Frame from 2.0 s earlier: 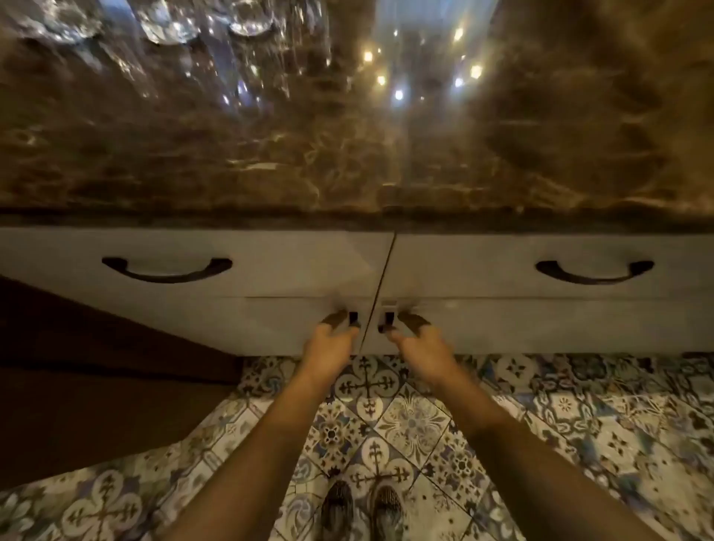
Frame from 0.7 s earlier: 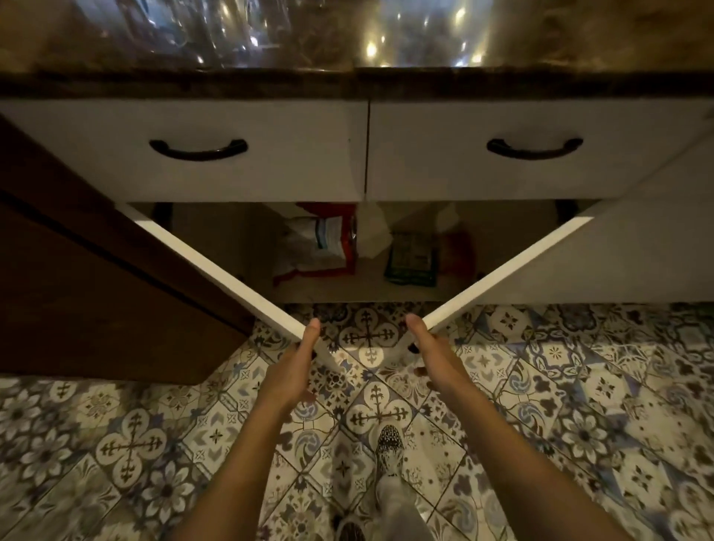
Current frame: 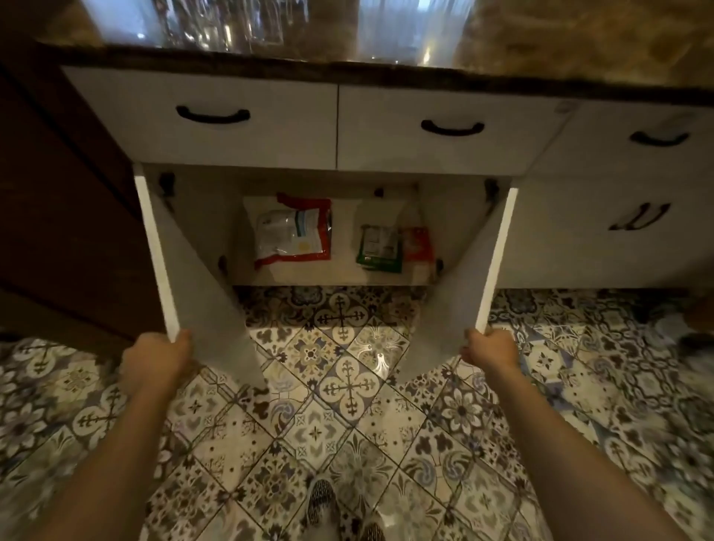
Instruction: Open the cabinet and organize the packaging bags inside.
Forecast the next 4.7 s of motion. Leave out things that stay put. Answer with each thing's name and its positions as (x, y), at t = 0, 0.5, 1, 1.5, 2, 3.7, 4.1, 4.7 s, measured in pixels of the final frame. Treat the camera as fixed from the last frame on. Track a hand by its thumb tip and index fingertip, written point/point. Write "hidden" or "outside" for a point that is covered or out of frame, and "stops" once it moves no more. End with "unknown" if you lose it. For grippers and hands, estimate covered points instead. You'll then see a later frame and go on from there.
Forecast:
white cabinet door: (460, 299) (504, 307) (464, 302) stops
large red soy milk bag: (293, 232) (293, 232) (293, 232) (293, 232) (293, 232) (292, 234) (280, 220) (229, 212)
left hand: (186, 330)/(178, 363) (169, 337)/(153, 367) (282, 324)/(246, 293) (354, 260)/(335, 241) (364, 248)/(352, 248) (335, 258)/(322, 227) (292, 250)/(281, 234) (235, 236)/(232, 240)
right hand: (466, 331)/(469, 341) (554, 356)/(562, 360) (524, 325)/(548, 306) (448, 270)/(463, 252) (408, 258)/(417, 262) (334, 249)/(334, 255) (295, 238)/(293, 241) (262, 242)/(261, 233)

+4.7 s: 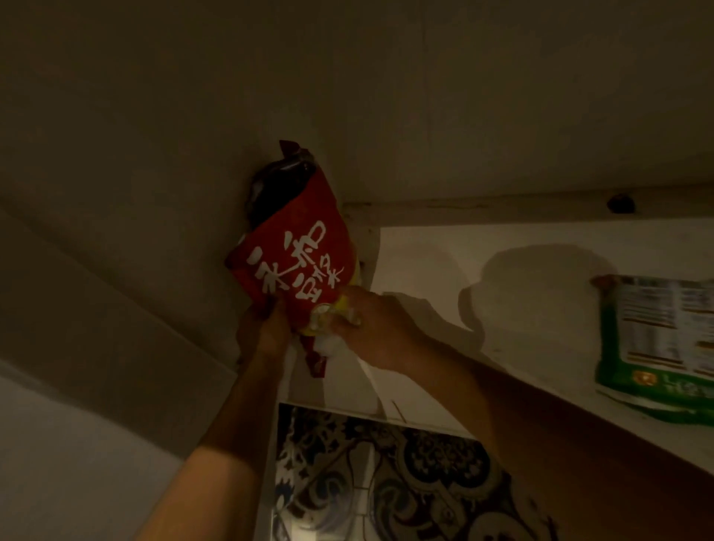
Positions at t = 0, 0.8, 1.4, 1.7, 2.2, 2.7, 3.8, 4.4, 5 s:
green oatmeal bag: (660, 346) (673, 344) (670, 345) (662, 342) (598, 332) (498, 323) (397, 322) stops
left hand: (278, 294)/(280, 303) (600, 351)/(518, 338) (619, 389)/(617, 380) (602, 383)/(606, 373) (541, 374)/(541, 366) (445, 366)/(444, 360) (430, 347)/(419, 341) outside outside
right hand: (327, 313)/(332, 289) outside outside outside (695, 409)/(700, 389) (566, 380)/(566, 365) (526, 374)/(535, 340) outside outside

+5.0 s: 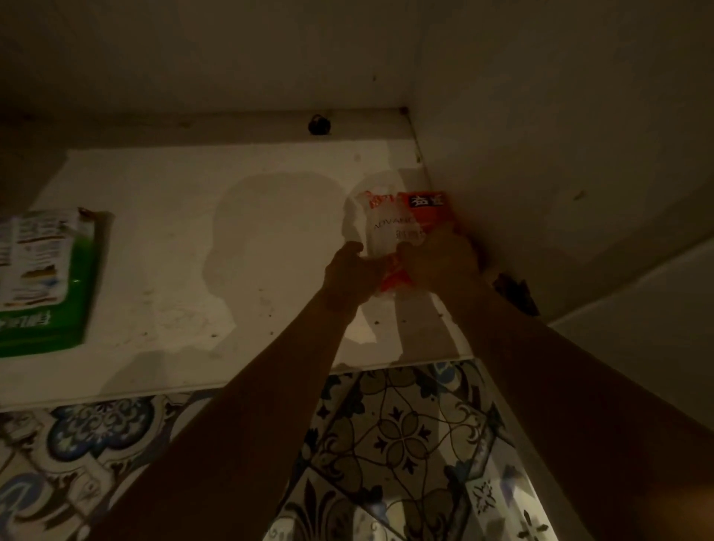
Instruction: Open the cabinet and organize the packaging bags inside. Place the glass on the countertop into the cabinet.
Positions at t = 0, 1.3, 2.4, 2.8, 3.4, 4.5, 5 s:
small red and clear bag: (408, 234) (154, 187) outside outside outside stops
left hand: (390, 258)/(374, 254) (109, 266)/(71, 195) outside outside outside unknown
right hand: (400, 244)/(441, 230) (174, 253)/(218, 200) outside outside outside/(37, 227) unknown

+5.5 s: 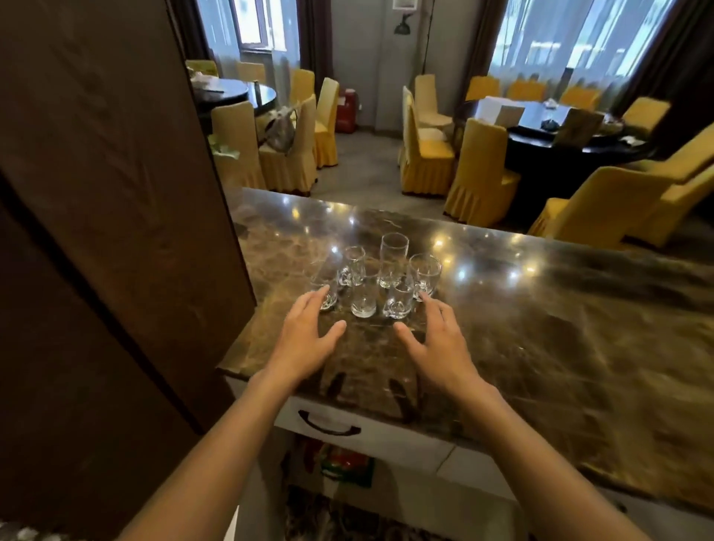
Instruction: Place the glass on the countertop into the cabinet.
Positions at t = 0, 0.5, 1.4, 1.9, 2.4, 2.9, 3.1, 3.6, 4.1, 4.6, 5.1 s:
glass mug with handle: (325, 288) (325, 288) (310, 301) (331, 340) (333, 344) (337, 343) stops
glass mug with handle: (424, 276) (424, 276) (454, 311) (397, 354) (384, 351) stops
left hand: (344, 320)/(326, 285) (337, 278)/(325, 243) (335, 312)/(295, 269) (351, 364)/(326, 317) (350, 362)/(317, 325) (355, 359)/(317, 327) (355, 359)/(317, 327) (354, 366)/(314, 328) (348, 311)/(320, 276) (382, 284)/(360, 243) (382, 284)/(363, 248)
right hand: (397, 323)/(420, 289) (409, 265)/(427, 239) (434, 294)/(469, 273) (369, 349)/(405, 313) (358, 359)/(412, 320) (355, 356)/(396, 336) (356, 355)/(396, 336) (354, 360)/(397, 334) (397, 314)/(429, 290) (404, 250)/(434, 226) (383, 258)/(407, 235)

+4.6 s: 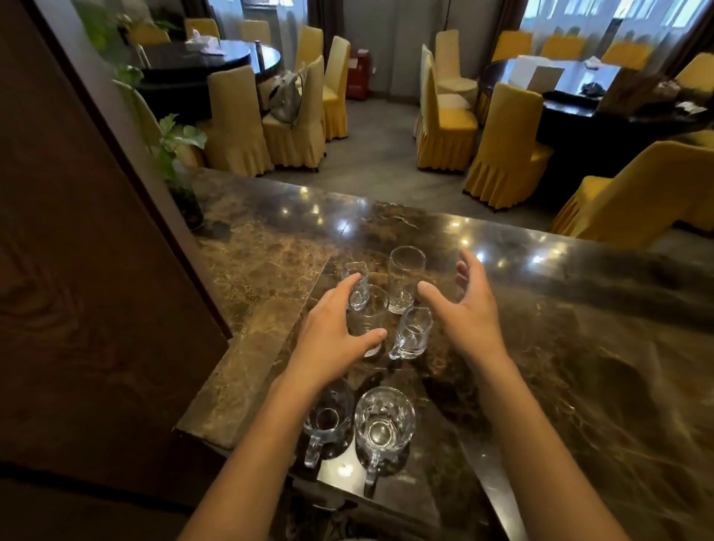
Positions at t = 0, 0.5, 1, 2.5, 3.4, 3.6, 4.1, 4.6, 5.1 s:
tall straight glass: (369, 318) (370, 320) (355, 298) (469, 438) (448, 429) (443, 429) (425, 430) (450, 444) (450, 441)
tall straight glass: (405, 279) (406, 277) (413, 256) (558, 467) (526, 448) (522, 452) (495, 450) (509, 461) (503, 461)
left hand: (387, 330)/(359, 269) (388, 325)/(365, 273) (378, 309)/(352, 256) (513, 478)/(467, 390) (476, 473)/(433, 427) (476, 473)/(427, 432) (464, 475)/(413, 441) (478, 491)/(433, 449) (416, 330)/(390, 277)
right hand: (420, 282)/(461, 245) (391, 282)/(424, 247) (395, 263)/(422, 230) (527, 473)/(575, 428) (505, 492)/(529, 446) (500, 496)/(529, 452) (492, 495)/(512, 450) (516, 508)/(521, 445) (511, 348)/(522, 296)

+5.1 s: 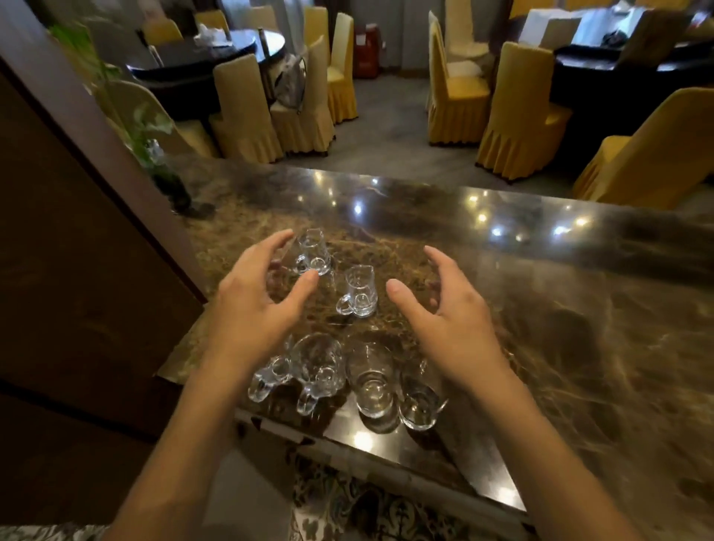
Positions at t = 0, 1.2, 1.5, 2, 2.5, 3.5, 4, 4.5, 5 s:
small glass pitcher: (311, 252) (314, 250) (335, 241) (488, 309) (492, 401) (487, 418) (492, 419) (490, 420) (485, 412)
small glass pitcher: (359, 291) (355, 288) (384, 277) (543, 333) (544, 408) (528, 426) (542, 428) (544, 433) (539, 428)
left hand: (314, 272)/(293, 227) (324, 258)/(317, 234) (350, 252)/(338, 219) (516, 329)/(499, 271) (512, 426)/(487, 365) (497, 440)/(491, 372) (523, 436)/(525, 360) (464, 467)/(462, 454) (478, 443)/(477, 440)
right hand: (393, 283)/(425, 241) (341, 286)/(365, 272) (370, 275)/(390, 253) (520, 335)/(535, 297) (531, 416)/(527, 373) (509, 430)/(516, 382) (513, 441)/(546, 358) (588, 476)/(583, 460) (540, 455)/(532, 455)

